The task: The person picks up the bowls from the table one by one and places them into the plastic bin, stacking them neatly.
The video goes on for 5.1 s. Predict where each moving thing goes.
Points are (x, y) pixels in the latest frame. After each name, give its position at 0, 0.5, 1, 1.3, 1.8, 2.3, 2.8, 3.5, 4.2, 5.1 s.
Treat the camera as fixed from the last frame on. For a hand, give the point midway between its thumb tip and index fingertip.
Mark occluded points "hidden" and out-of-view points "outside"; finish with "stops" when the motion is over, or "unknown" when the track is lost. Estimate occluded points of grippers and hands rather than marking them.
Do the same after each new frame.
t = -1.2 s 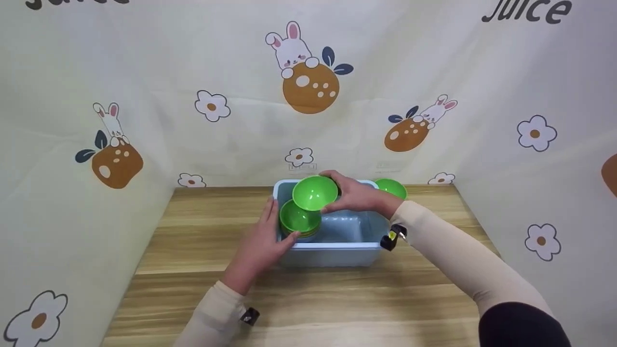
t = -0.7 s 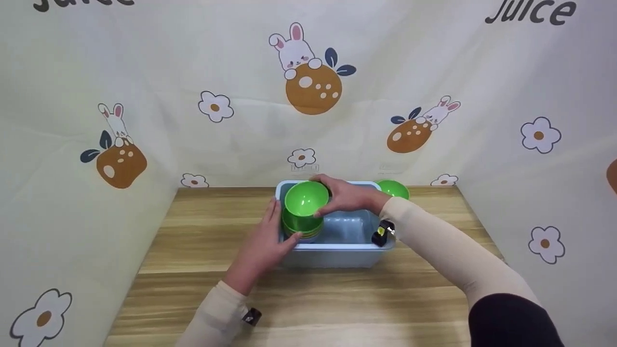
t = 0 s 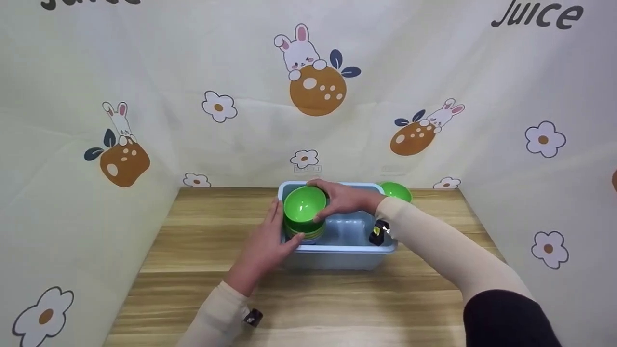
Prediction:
right hand: (304, 206) (303, 211) (304, 213) (305, 215) (306, 216) (315, 211) (350, 189) (396, 182) (396, 191) (393, 197)

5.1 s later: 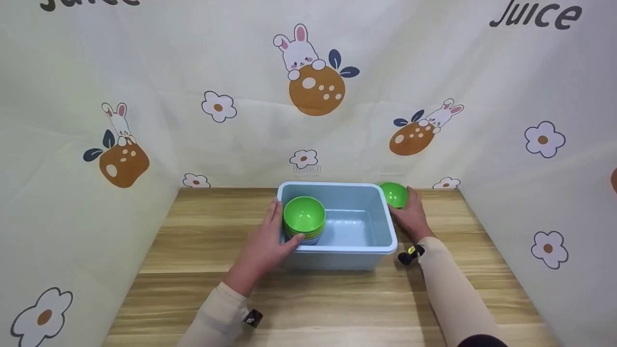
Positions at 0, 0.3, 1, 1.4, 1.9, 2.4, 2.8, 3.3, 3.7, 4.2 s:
green plastic bowl: (393, 196) (393, 196) (397, 197) (400, 190) (398, 182) (393, 178) (379, 179) (360, 183) (342, 189) (322, 194)
right hand: (392, 197) (393, 198) (398, 198) (400, 192) (399, 184) (393, 180) (378, 182) (359, 186) (342, 193) (321, 198)

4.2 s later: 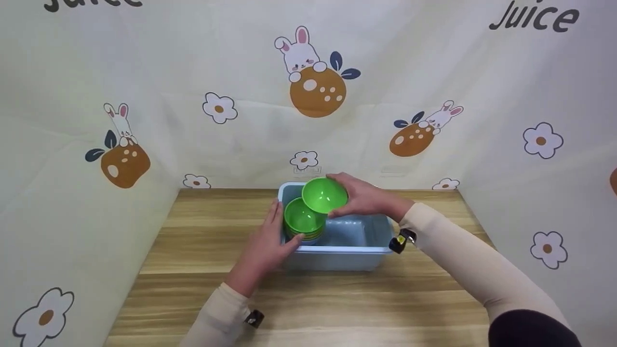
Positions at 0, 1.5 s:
green plastic bowl: (325, 196) (305, 208)
right hand: (322, 199) (302, 208)

